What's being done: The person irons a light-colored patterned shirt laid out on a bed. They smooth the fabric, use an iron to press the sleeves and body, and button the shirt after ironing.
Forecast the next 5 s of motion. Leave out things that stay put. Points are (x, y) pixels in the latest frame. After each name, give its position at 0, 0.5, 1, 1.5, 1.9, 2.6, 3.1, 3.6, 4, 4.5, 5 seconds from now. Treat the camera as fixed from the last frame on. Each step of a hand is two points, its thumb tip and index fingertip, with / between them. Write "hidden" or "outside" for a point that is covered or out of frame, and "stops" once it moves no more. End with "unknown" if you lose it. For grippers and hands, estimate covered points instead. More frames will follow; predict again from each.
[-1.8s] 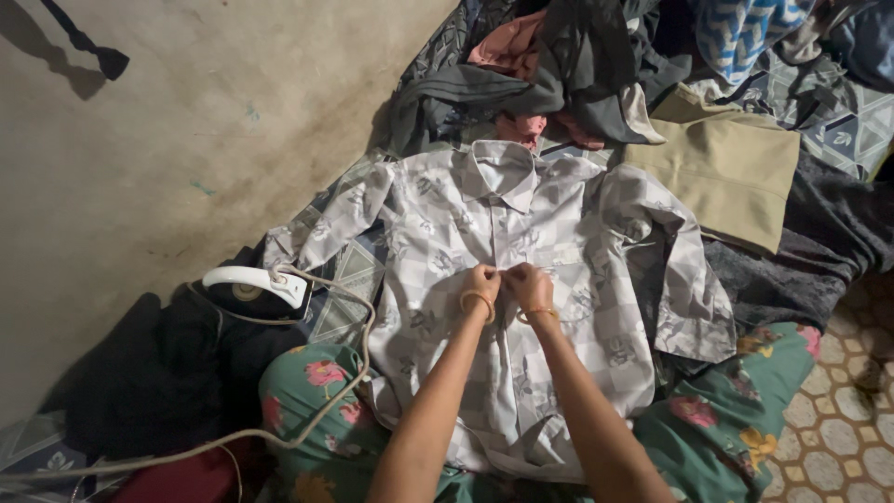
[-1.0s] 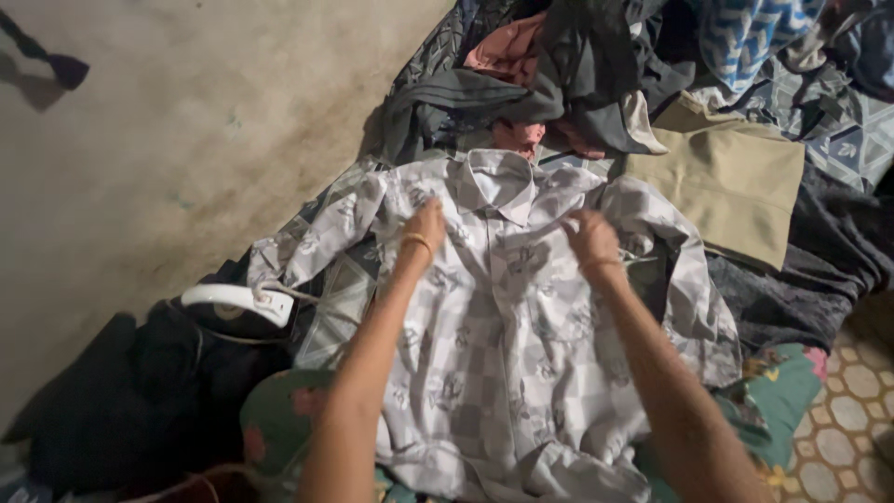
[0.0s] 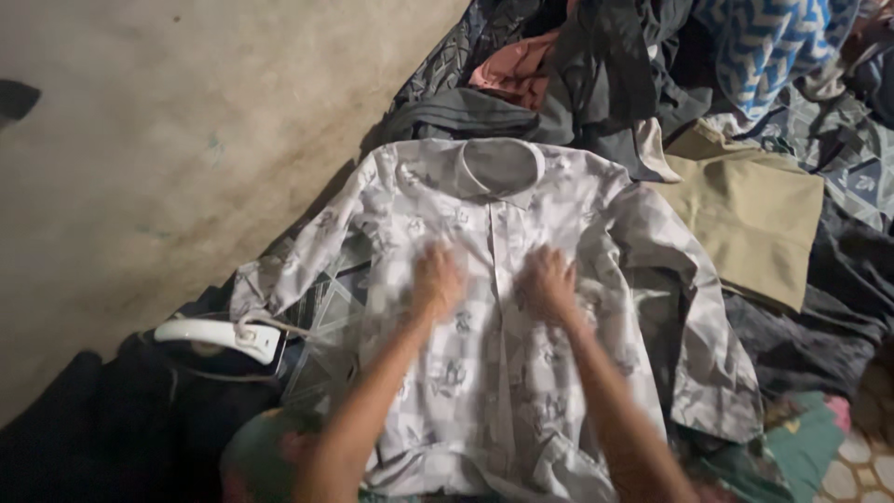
light grey patterned shirt: (503, 300) (502, 302) (496, 313) (504, 312) (506, 304) (500, 306) (499, 308) (502, 312) (500, 325) (502, 323) (515, 323)
left hand: (465, 267)/(445, 239) outside (475, 400)/(482, 388) (490, 388)/(485, 383) (500, 382)/(499, 377) (502, 379)/(498, 375) (505, 376)/(493, 374) (500, 374)/(492, 366) (426, 363)/(400, 335) (398, 414)/(390, 377) (391, 434)/(383, 372)
right hand: (524, 285)/(534, 257) outside (501, 404)/(511, 398) (520, 395)/(522, 392) (521, 392)/(528, 394) (509, 389)/(512, 381) (507, 392)/(509, 385) (502, 394)/(506, 388) (585, 397)/(619, 383) (592, 459)/(614, 435) (594, 443)/(628, 408)

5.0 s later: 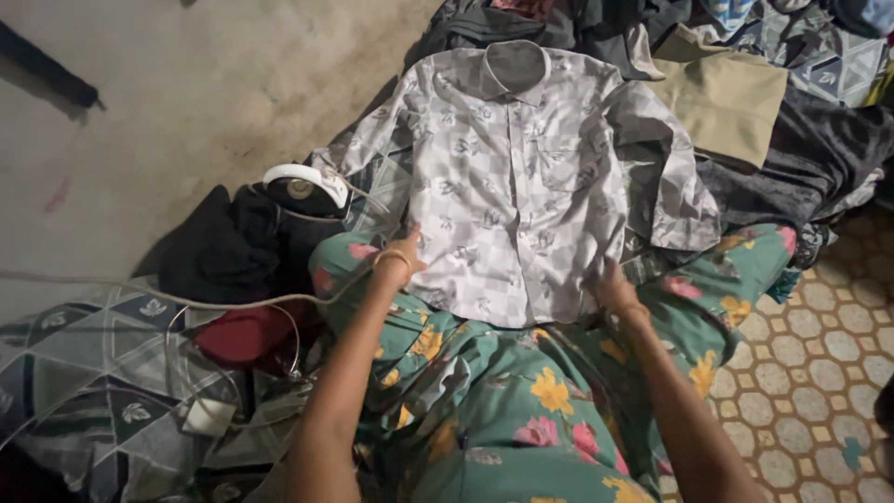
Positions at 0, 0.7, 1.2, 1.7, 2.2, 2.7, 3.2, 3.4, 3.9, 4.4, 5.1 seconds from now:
light grey patterned shirt: (517, 183) (555, 213) (584, 236) (584, 238) (582, 224) (573, 239) (571, 234) (559, 245) (560, 235) (579, 223) (560, 199)
left hand: (424, 263)/(417, 220) (591, 415)/(623, 395) (423, 198)/(405, 174) (402, 208)/(399, 211) (471, 186)/(453, 161) (470, 189)/(453, 162) (494, 121)/(488, 121) (561, 99)/(557, 103) (564, 106)/(553, 94) (484, 145)/(482, 145) (462, 199)/(442, 176)

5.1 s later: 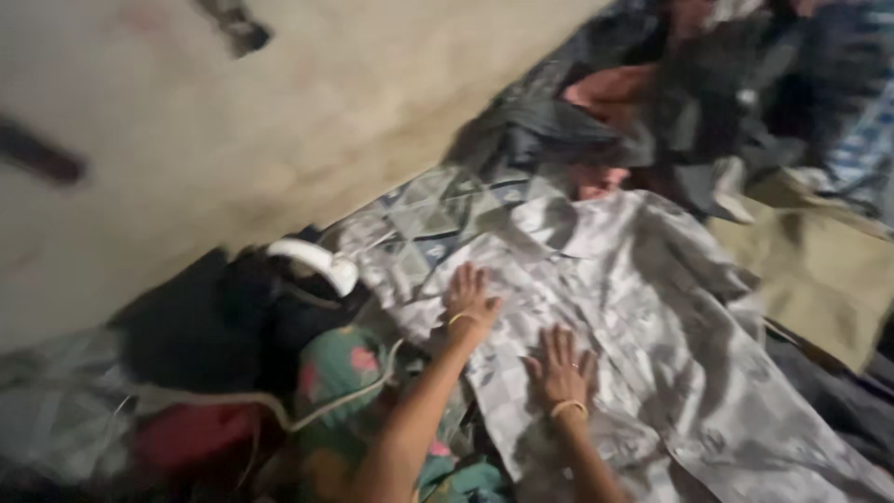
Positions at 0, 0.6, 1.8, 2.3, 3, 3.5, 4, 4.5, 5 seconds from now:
white and black electric iron: (310, 272) (301, 269) (574, 383) (514, 348) (472, 272) (516, 332) (491, 244) (506, 256) (557, 369)
left hand: (497, 301)/(481, 268) (325, 241)/(314, 244) (544, 353)/(546, 335) (441, 288)/(440, 287) (440, 296)/(438, 293) (443, 299)/(439, 299) (438, 290)/(437, 291) (435, 293)/(434, 295) (449, 294)/(441, 294)
right hand: (525, 360)/(544, 328) (539, 384)/(549, 353) (584, 360)/(596, 353) (524, 339)/(530, 308) (478, 274)/(482, 249) (524, 329)/(529, 299) (496, 239)/(505, 215) (513, 249)/(520, 227) (565, 367)/(570, 335)

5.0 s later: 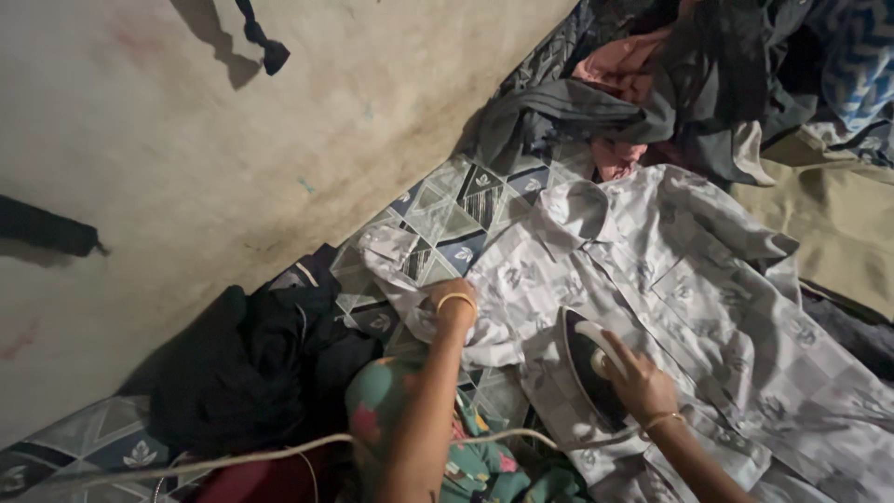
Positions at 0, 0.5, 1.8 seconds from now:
white and black electric iron: (596, 365) (524, 301) (582, 391)
right hand: (600, 359)/(602, 327) (530, 294)/(530, 267) (589, 377)/(595, 344)

